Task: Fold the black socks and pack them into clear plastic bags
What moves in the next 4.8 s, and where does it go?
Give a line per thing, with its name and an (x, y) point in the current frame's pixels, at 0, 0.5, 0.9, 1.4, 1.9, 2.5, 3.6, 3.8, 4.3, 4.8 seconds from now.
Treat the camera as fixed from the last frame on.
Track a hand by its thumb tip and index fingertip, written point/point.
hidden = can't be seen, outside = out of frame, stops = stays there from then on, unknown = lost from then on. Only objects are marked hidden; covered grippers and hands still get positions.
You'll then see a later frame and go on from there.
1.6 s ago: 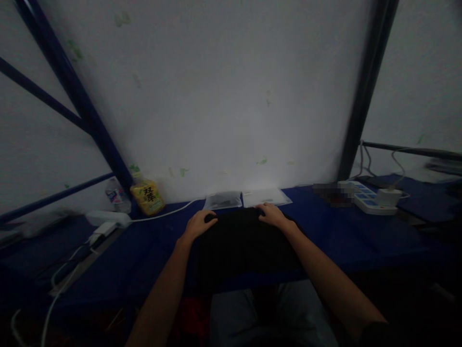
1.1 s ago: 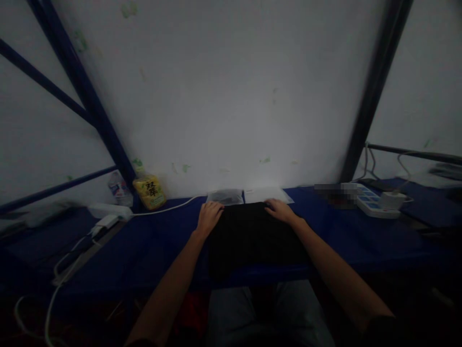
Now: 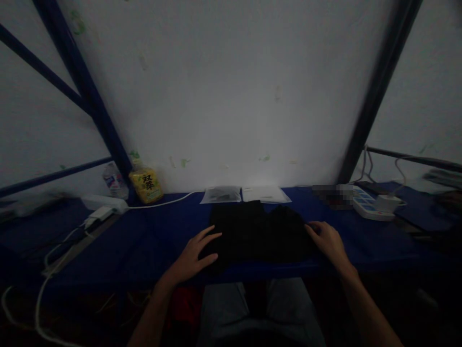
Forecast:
black sock: (258, 239) (258, 239) (258, 239) (250, 243) (254, 240) (257, 235) (255, 239) (251, 239) (252, 236) (256, 235)
right hand: (307, 226)/(307, 225) (306, 221)/(305, 224) (298, 217)/(298, 215) (248, 230)/(242, 231) (289, 230)/(269, 227) unknown

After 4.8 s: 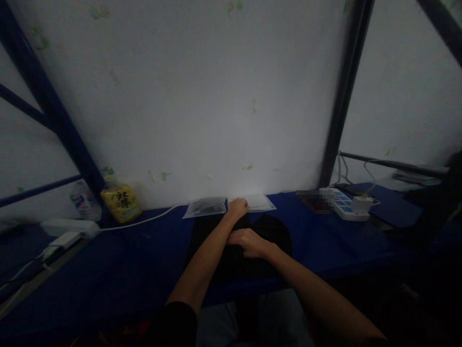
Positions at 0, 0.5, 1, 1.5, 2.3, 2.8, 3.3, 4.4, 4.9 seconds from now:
black sock: (240, 251) (227, 237) (223, 199) (232, 222) (236, 226) (239, 220) (234, 224) (234, 222) (231, 217)
clear plastic bag: (252, 202) (247, 202) (231, 220) (218, 218) (232, 216) (229, 217) (231, 220) (233, 215) (228, 213)
left hand: (246, 207)/(245, 207) (239, 203)/(244, 200) (233, 236)/(243, 231) (230, 228)/(237, 219) (224, 238)/(244, 218) (223, 235)/(239, 214) (229, 237)/(247, 222) (227, 233)/(237, 219) (221, 219)/(223, 217)
right hand: (238, 252)/(222, 248) (235, 233)/(226, 225) (237, 202)/(229, 194) (240, 234)/(231, 231) (239, 225)/(236, 218) (228, 231)/(222, 222) unknown

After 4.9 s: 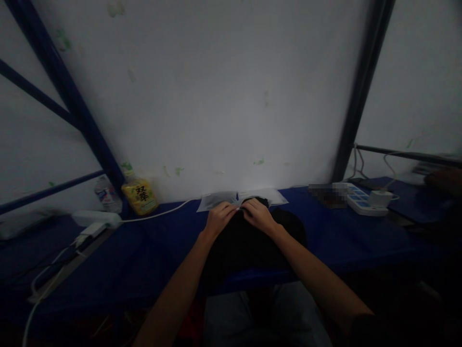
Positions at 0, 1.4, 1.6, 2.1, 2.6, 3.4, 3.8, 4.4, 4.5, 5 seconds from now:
black sock: (245, 208) (240, 203) (240, 203) (238, 202) (240, 215) (243, 213) (225, 195) (219, 196) stops
clear plastic bag: (243, 204) (239, 201) (239, 202) (236, 202) (238, 214) (241, 213) (224, 195) (218, 198) stops
left hand: (235, 210)/(237, 208) (226, 204)/(227, 205) (224, 203)/(225, 204) (213, 201)/(215, 204) (242, 224)/(242, 208) (233, 224)/(244, 214) (214, 202)/(224, 192) (219, 216)/(221, 208) (218, 217)/(221, 209) (210, 216)/(212, 214)
right hand: (247, 210)/(240, 205) (253, 200)/(249, 198) (255, 198)/(252, 196) (262, 196)/(260, 195) (245, 220)/(242, 206) (256, 202)/(250, 202) (256, 208)/(255, 209) (260, 209)/(257, 206) (261, 208)/(257, 206) (260, 205)/(256, 203)

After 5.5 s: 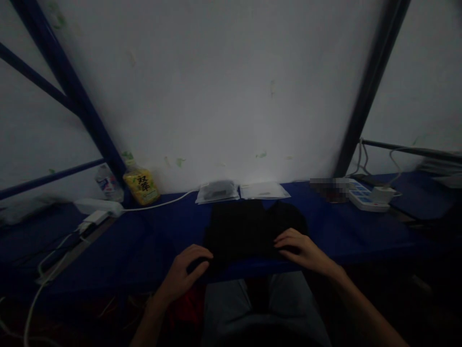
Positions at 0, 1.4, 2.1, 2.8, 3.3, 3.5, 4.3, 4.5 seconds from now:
black sock: (247, 238) (249, 239) (248, 243) (251, 234) (246, 239) (250, 198) (277, 180) (281, 178)
left hand: (207, 262)/(212, 259) (213, 256)/(215, 237) (211, 250)/(215, 236) (215, 253)/(217, 240) (209, 253)/(217, 241) (211, 246)/(220, 237) (249, 195)/(253, 194) (251, 195)/(257, 194)
right hand: (284, 247)/(278, 244) (281, 231)/(260, 230) (248, 233)/(242, 239) (271, 226)/(250, 222) (254, 234)/(234, 239) (263, 207)/(250, 200) (285, 187)/(282, 184) (289, 184)/(286, 182)

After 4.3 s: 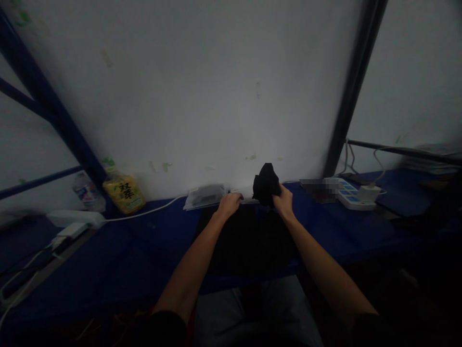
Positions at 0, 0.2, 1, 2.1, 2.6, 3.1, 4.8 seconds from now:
black sock: (266, 184) (270, 182) (265, 186) (257, 192) (240, 210) stops
clear plastic bag: (247, 196) (248, 195) hidden (240, 209) (223, 214) (225, 212) (247, 207)
right hand: (274, 191)/(271, 187) (277, 188)/(275, 186) (272, 195)/(269, 185) (266, 202)/(261, 187) (254, 217)/(241, 209) (252, 231)/(241, 226) (238, 218)/(233, 212)

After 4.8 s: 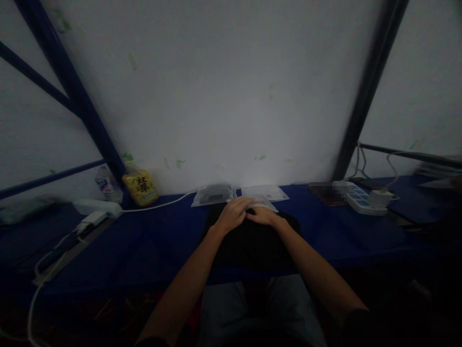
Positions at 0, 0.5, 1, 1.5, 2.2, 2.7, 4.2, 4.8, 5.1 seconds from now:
black sock: (251, 209) (246, 204) (254, 202) (249, 199) (246, 198) (249, 197) (248, 212) (256, 195) (222, 186)
clear plastic bag: (256, 204) (248, 199) (251, 200) (248, 196) (245, 196) (248, 196) (247, 211) (256, 194) (221, 188)
left hand: (245, 211)/(256, 201) (238, 202)/(241, 200) (239, 205)/(244, 203) (237, 201)/(242, 199) (232, 198)/(235, 197) (232, 197)/(235, 196) (254, 226)/(251, 208) (237, 198)/(244, 191) (217, 191)/(224, 185)
right hand: (246, 215)/(241, 208) (249, 205)/(243, 199) (246, 207)/(241, 204) (250, 201)/(245, 196) (258, 195)/(254, 191) (267, 193)/(264, 188) (254, 209)/(252, 201) (281, 190)/(274, 192) (256, 205)/(256, 204)

